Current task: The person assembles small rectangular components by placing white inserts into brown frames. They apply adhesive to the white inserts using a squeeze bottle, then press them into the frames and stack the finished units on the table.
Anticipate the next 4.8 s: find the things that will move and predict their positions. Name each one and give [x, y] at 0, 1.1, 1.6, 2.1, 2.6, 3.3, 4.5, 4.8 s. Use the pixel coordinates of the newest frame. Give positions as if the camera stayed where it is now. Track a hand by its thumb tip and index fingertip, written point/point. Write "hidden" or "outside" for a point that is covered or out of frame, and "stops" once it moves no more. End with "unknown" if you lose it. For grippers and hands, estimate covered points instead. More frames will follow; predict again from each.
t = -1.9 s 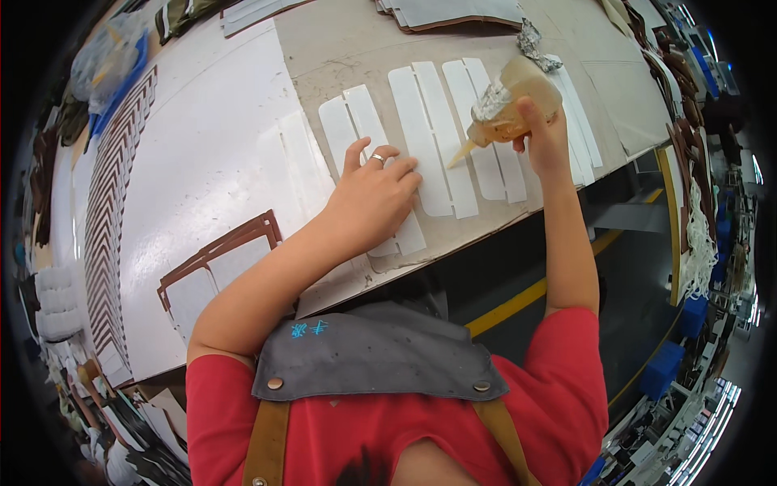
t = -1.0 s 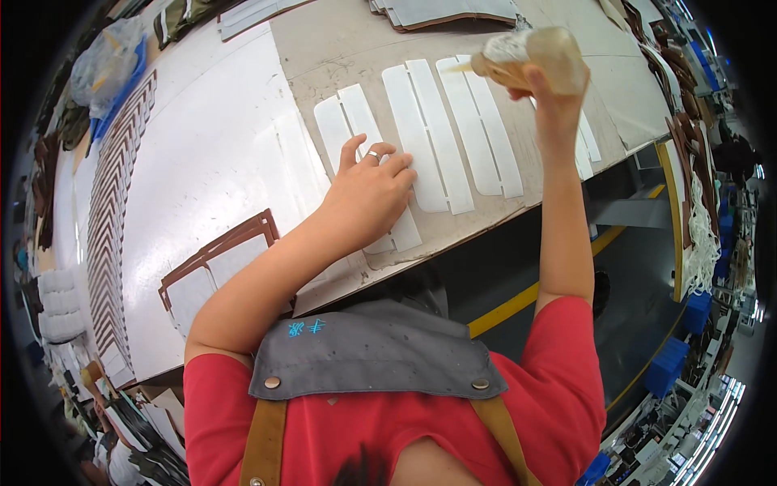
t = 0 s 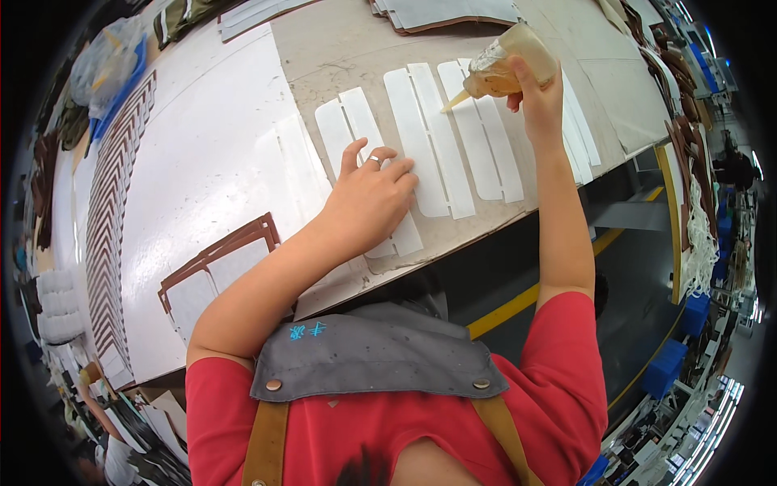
translucent glue squeeze bottle: [506, 67] [512, 70] [548, 62] [520, 34] [542, 78] [577, 131] [565, 125] [583, 180]
left hand: [402, 198]/[407, 182] [402, 193]/[404, 182] [412, 184]/[414, 173] [456, 191]/[463, 172] [456, 189]/[464, 169] [455, 186]/[462, 168] stops
right hand: [513, 57]/[521, 55] [520, 64]/[516, 57] [567, 62]/[550, 53] [520, 27]/[518, 32] [552, 71]/[546, 70] [603, 131]/[584, 114] [573, 121]/[575, 109] [584, 198]/[602, 154]

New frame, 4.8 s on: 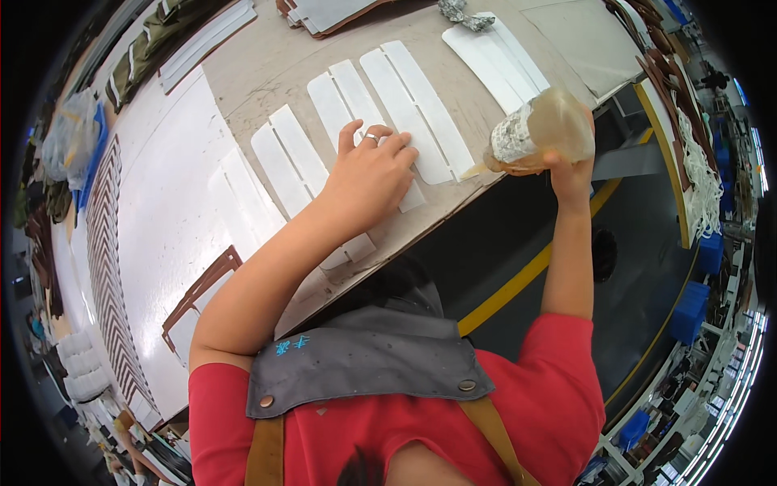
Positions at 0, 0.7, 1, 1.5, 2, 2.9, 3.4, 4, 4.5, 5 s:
translucent glue squeeze bottle: [538, 136] [484, 16] [447, 5] [478, 23] [524, 79] [502, 111] [488, 120] stops
white slotted insert: [251, 220] [251, 220] [251, 220] [251, 220] [251, 220] [251, 220] [268, 229] [168, 306] [171, 304] [219, 321]
left hand: [399, 174]/[407, 153] [402, 176]/[408, 155] [405, 178]/[409, 158] [405, 176]/[409, 156] [402, 172]/[406, 154] [283, 273]/[272, 261] [287, 296]/[289, 288] [160, 347]/[147, 329] [152, 364]/[143, 351] [204, 360]/[196, 358]
right hand: [541, 157]/[556, 101] [476, 20]/[504, 5] [435, 8]/outside [477, 16]/[498, 12] [527, 74]/[539, 65] [499, 94]/[522, 70] [412, 118]/[416, 84] [217, 215]/[229, 177] [202, 250]/[208, 209] [276, 311]/[258, 285]

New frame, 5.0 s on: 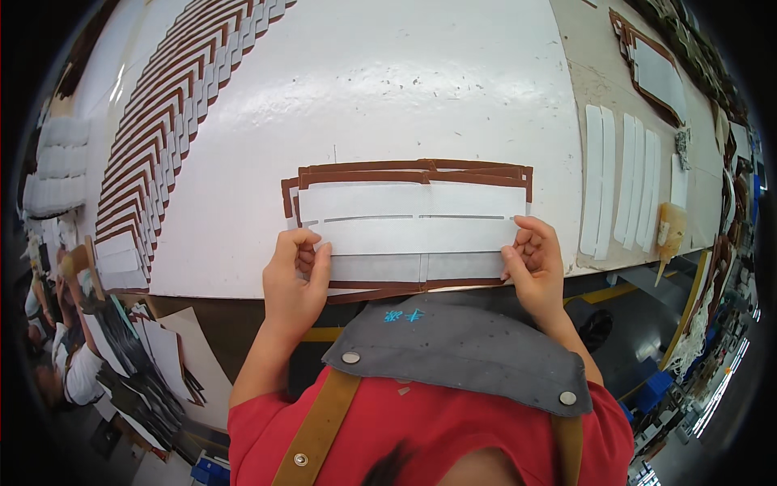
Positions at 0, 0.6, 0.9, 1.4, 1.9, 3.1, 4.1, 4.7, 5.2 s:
left hand: [324, 248]/[314, 241] [328, 240]/[334, 214] [331, 241]/[336, 213] [334, 240]/[335, 207] [324, 243]/[325, 210] [383, 251]/[410, 234] [391, 249]/[418, 221] [394, 246]/[419, 218] [371, 238]/[380, 210]
right hand: [505, 251]/[513, 218] [506, 250]/[507, 218] [507, 249]/[506, 218] [509, 249]/[506, 219] [502, 244]/[502, 212] [448, 187]/[450, 180] [454, 184]/[447, 173] [492, 238]/[483, 196] [499, 223]/[494, 190]

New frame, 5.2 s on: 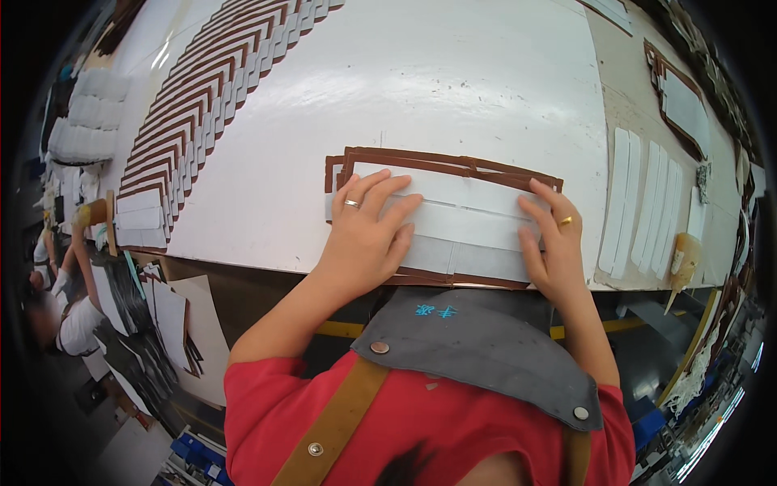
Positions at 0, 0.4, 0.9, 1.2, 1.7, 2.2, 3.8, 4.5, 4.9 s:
white slotted insert: [455, 208] [463, 207] [464, 209] [472, 209] [560, 22] outside [597, 3] stops
white slotted insert: [623, 202] [623, 202] [623, 202] [623, 202] [623, 202] [623, 202] [619, 205] [526, 133] [468, 161]
brown-framed grey panel: [453, 226] [457, 224] [459, 227] [466, 224] [563, 33] outside [602, 13] stops
left hand: [402, 227]/[415, 201] [397, 219]/[402, 205] [387, 214]/[385, 192] [359, 190]/[340, 148] outside outside [433, 105]/[438, 91] [428, 167]/[439, 153] [364, 199]/[349, 190]
right hand: [525, 228]/[524, 196] [480, 184]/[480, 174] [479, 183]/[483, 182] [490, 194]/[495, 183] [615, 59]/[610, 53] [612, 11]/[622, 14] [613, 146]/[612, 143] [643, 157]/[629, 113] [580, 188]/[593, 155]

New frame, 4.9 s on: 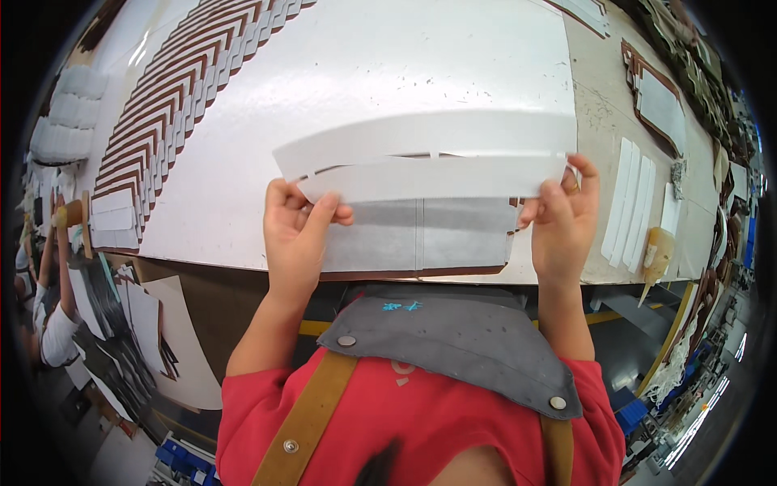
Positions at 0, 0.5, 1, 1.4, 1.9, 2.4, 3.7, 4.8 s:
white slotted insert: [431, 157] [417, 210] [417, 207] [415, 209] [412, 207] [412, 206] [415, 204] [477, 85]
brown-framed grey panel: [418, 226] [418, 226] [418, 226] [418, 226] [415, 223] [415, 222] [417, 221] [470, 100]
left hand: [328, 195]/[314, 186] [330, 242]/[328, 220] [334, 238]/[332, 205] [323, 237]/[326, 206] [322, 237]/[322, 211] [391, 232]/[403, 213] [347, 226]/[353, 197] [379, 53]/[373, 36]
right hand: [547, 183]/[562, 151] [500, 235]/[501, 212] [500, 233]/[497, 207] [498, 232]/[496, 201] [511, 223]/[513, 199] [437, 179]/[435, 167] [439, 173]/[439, 168] [563, 108]/[558, 111]

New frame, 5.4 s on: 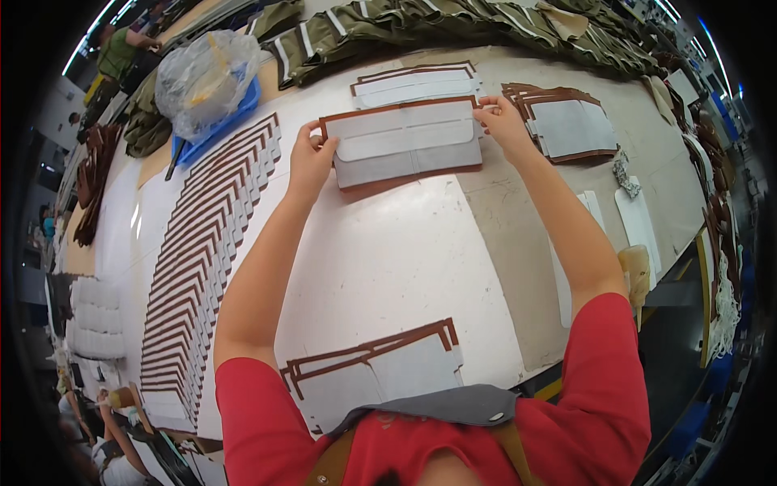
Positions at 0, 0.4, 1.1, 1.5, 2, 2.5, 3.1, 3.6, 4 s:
white slotted insert: [406, 129] [410, 95] [410, 94] [408, 111] stops
white slotted insert: [562, 270] [562, 270] [562, 270] [562, 270] [566, 263] [488, 250] [337, 368] [348, 382] [372, 380]
brown-framed grey panel: [408, 141] [412, 106] [411, 103] [410, 119] stops
left hand: [336, 138]/[325, 123] [349, 104]/[333, 90] [351, 105]/[336, 93] [296, 217]/[287, 200] [298, 315]/[290, 297] [347, 357]/[343, 334] [296, 342]/[296, 334] [304, 399]/[286, 399] [327, 410]/[320, 396]
right hand: [474, 111]/[477, 104] [466, 83]/[475, 73] [472, 83]/[473, 77] [577, 181]/[573, 178] [548, 218]/[552, 214] [510, 207]/[507, 205] [431, 312]/[413, 302] [456, 350]/[468, 311] [457, 365]/[450, 345]

